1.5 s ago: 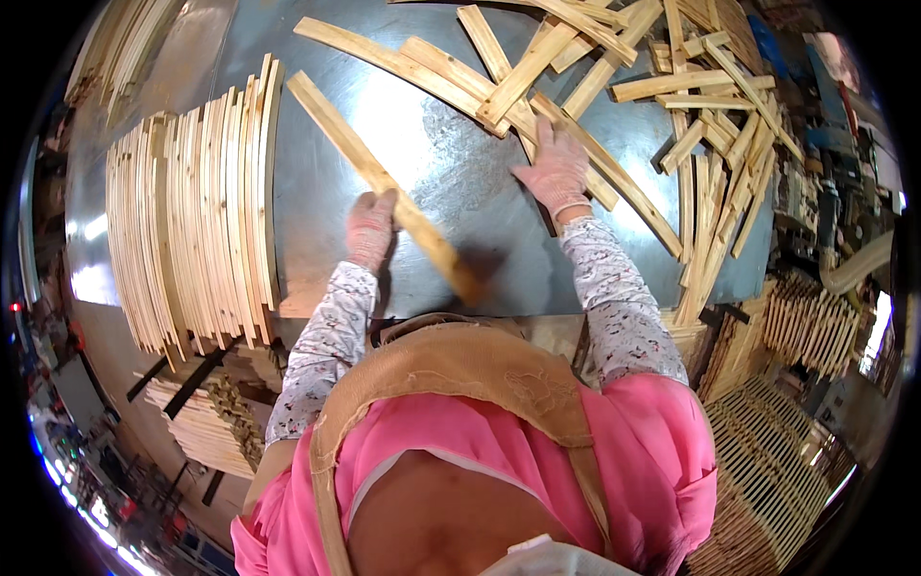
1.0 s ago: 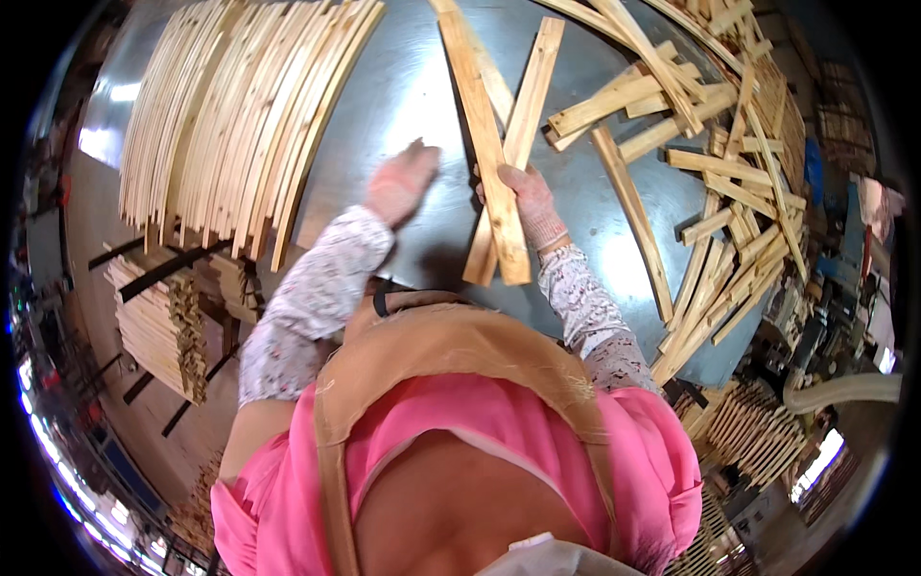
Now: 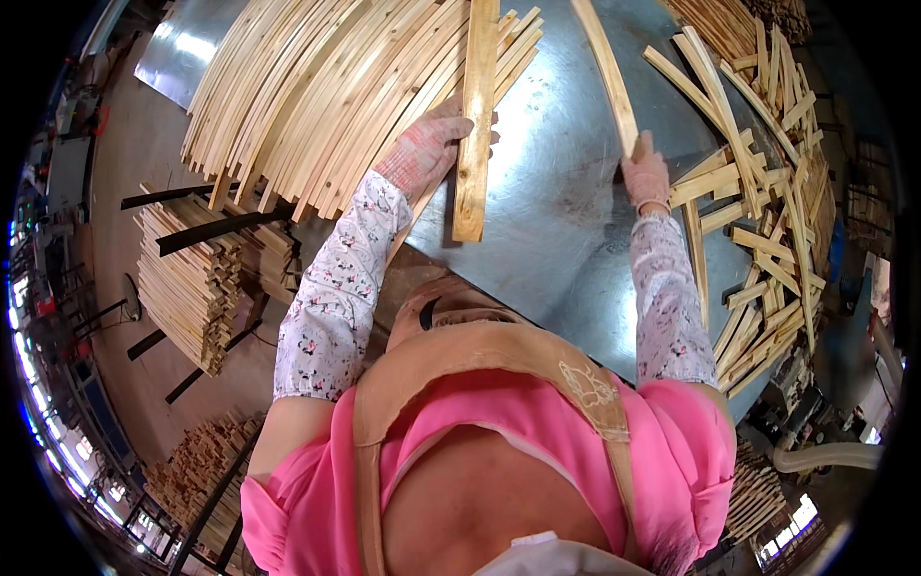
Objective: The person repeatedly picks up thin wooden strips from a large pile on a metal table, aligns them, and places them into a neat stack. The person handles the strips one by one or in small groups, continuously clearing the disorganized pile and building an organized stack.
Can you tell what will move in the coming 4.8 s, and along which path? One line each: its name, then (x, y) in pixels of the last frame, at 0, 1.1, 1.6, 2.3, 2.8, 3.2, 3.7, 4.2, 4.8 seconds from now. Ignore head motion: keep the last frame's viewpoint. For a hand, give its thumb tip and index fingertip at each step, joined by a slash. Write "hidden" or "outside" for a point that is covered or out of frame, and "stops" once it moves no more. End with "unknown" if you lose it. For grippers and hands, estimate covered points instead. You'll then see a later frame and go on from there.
pair of wooden strips: (475, 112) (480, 144) (480, 144) hidden hidden hidden hidden hidden hidden
curved wooden strip: (610, 72) (698, 172) (584, 193) (480, 155) (480, 155) hidden hidden hidden hidden
pair of curved wooden strips: hidden (719, 121) (701, 120) (611, 143) (492, 139) (475, 141) (485, 140) hidden hidden
pale curved wooden strip: hidden (717, 104) (717, 104) (717, 104) (697, 79) (642, 101) (499, 141) (485, 162) hidden
long wooden strip: hidden (772, 247) (772, 247) (772, 247) (772, 247) (772, 247) (772, 247) (636, 222) (575, 142)
long tan wooden strip: hidden hidden hidden (778, 209) (778, 209) (778, 209) (778, 209) (633, 264) (616, 240)
long knotty wooden strip: hidden hidden hidden hidden hidden hidden (762, 237) (762, 237) (738, 184)
bunch of wooden strips: hidden hidden hidden hidden hidden (778, 195) (778, 195) (778, 195) (754, 131)
left hand: (468, 127)/(477, 98) (548, 158)/(551, 141) (568, 228)/(548, 210) (584, 225)/(567, 201) (442, 247)/(424, 219) (430, 228)/(410, 183) (460, 211)/(433, 175) (520, 267)/(532, 241) (669, 148)/(666, 117)
right hand: (615, 158)/(636, 143) (623, 203)/(643, 202) (703, 164)/(717, 148) (585, 214)/(582, 207) (717, 138)/(729, 130) (654, 163)/(645, 151) (477, 212)/(482, 213) (692, 196)/(702, 191) (705, 168)/(699, 176)

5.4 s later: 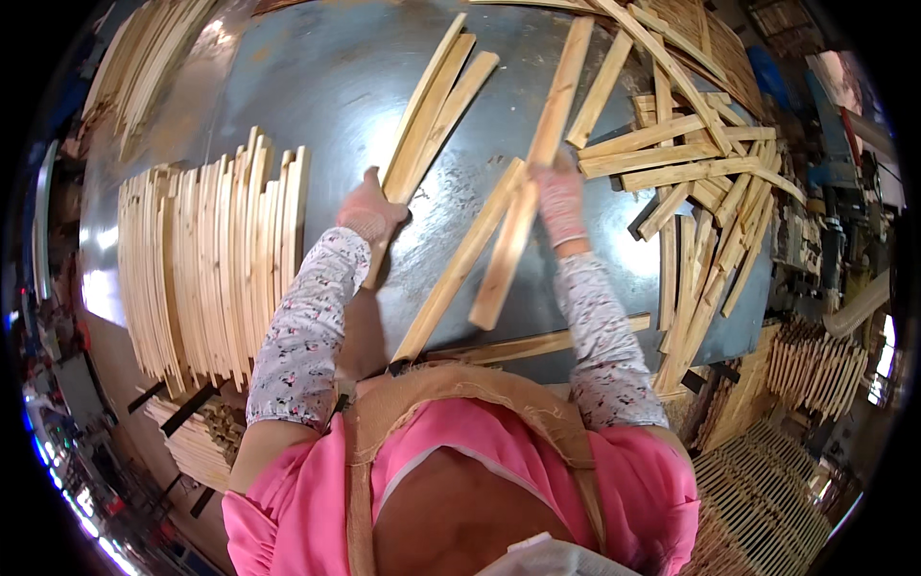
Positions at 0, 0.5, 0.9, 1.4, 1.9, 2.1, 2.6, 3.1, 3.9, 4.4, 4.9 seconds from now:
dark-edged wooden strip: (532, 346) (532, 346) (532, 346) (532, 346) (532, 346) (532, 346) (532, 346) (532, 346) (450, 312) (330, 312) (339, 291)
flat wooden strip: (436, 141) (350, 258) (321, 275) (319, 270) hidden hidden hidden hidden hidden hidden hidden
long tan wooden strip: (460, 259) (460, 259) (460, 259) (460, 259) (435, 257) (447, 230) (398, 251) (332, 312) hidden hidden hidden
long knotty wooden strip: (537, 170) (383, 248) (331, 258) (321, 277) (316, 280) (316, 280) hidden hidden hidden hidden hidden
bunch of wooden strips: (410, 141) (327, 284) (285, 307) (306, 286) (304, 277) (304, 277) hidden hidden hidden hidden hidden
wide knotty wooden strip: hidden (639, 198) (639, 198) (639, 198) (576, 269) (570, 275) (611, 143) hidden hidden hidden hidden
left hand: (401, 209)/(371, 171) (342, 307)/(359, 295) (298, 315)/(330, 307) (354, 339)/(351, 323) (418, 307)/(414, 277) (425, 293)/(433, 265) (391, 328)/(369, 296) (310, 289)/(294, 252) (183, 313)/(162, 301) (201, 332)/(192, 332) (279, 332)/(253, 309)
right hand: (534, 163)/(537, 154) (380, 257)/(410, 227) (323, 272)/(328, 271) (331, 315)/(347, 275) (568, 270)/(581, 250) (559, 278)/(574, 256) (578, 198)/(587, 207) (446, 330)/(452, 321) (480, 306)/(464, 289) (332, 254)/(322, 230) (290, 204)/(291, 182)

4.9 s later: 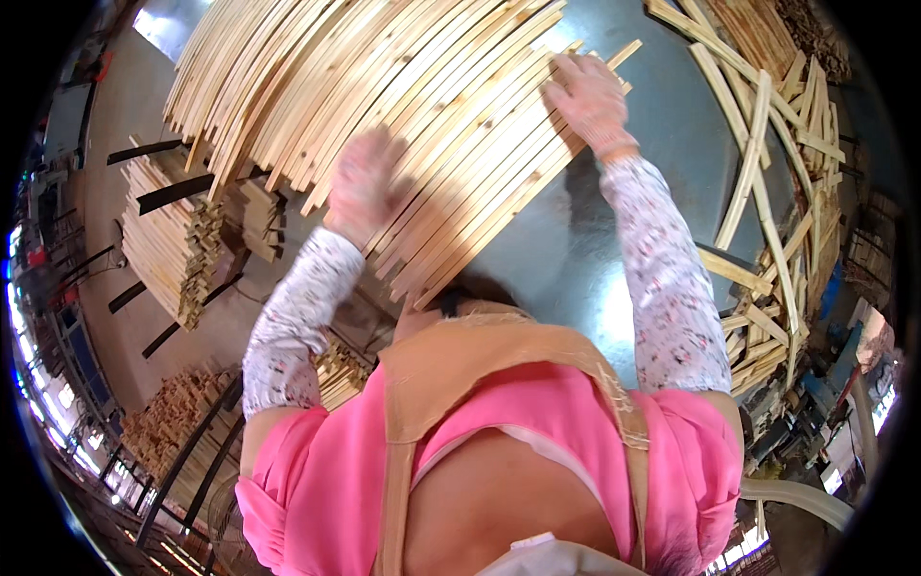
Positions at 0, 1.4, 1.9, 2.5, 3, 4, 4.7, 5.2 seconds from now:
bundle of curved wooden strips: (727, 104) (727, 104) (706, 39) (682, 3) (634, 158) (503, 210) hidden hidden
bundle of pale wooden strips: (750, 158) (752, 131) (717, 90) (727, 161) (645, 201) (537, 202) stops
left hand: (405, 182)/(400, 138) (425, 39)/(415, 0) (663, 15)/outside (605, 1)/outside (588, 223)/(577, 217) (263, 149)/(246, 129) (397, 218)/(367, 181) (389, 211)/(368, 189)
right hand: (549, 83)/(559, 64) (724, 184)/(754, 181) (734, 180)/(754, 158) (717, 218)/(717, 208) (614, 215)/(620, 198) (540, 221)/(574, 191) (525, 15)/outside outside

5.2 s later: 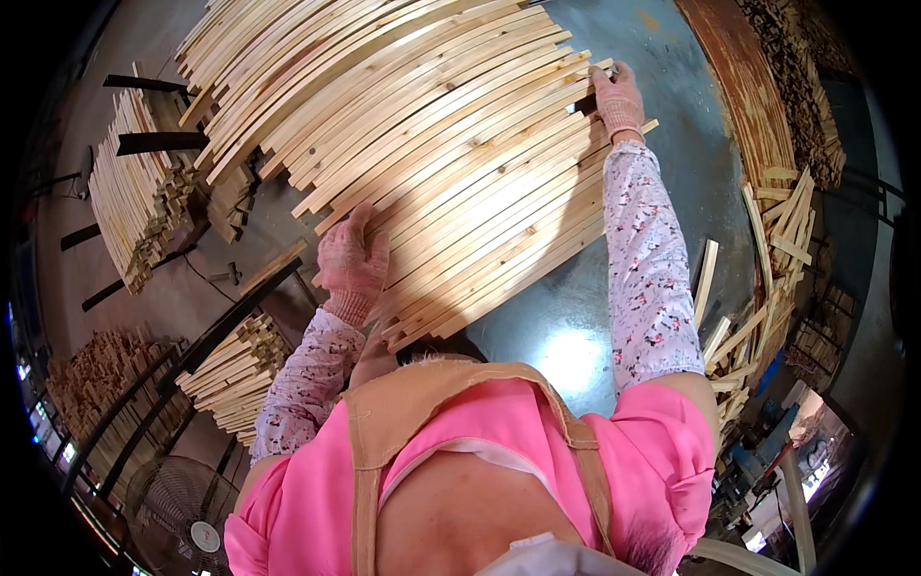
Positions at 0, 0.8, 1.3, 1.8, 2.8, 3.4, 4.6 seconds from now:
broad pale wooden strip: (338, 75) (338, 75) (391, 58) (414, 93) (608, 306) (689, 335) hidden
pale bowed wooden strip: hidden (695, 310) (695, 310) (695, 310) (695, 310) (704, 338) (655, 365)
left hand: (381, 235)/(367, 206) (326, 117)/(313, 79) (332, 121)/(312, 96) (379, 148)/(362, 116) (518, 265)/(522, 242) (584, 362)/(588, 346) (602, 368)/(597, 331)
right hand: (592, 67)/(620, 63) (557, 81)/(587, 65) (521, 243)/(553, 241) (531, 246)/(564, 234) (568, 341)/(569, 323) (707, 348)/(719, 339) (677, 395)/(686, 384)

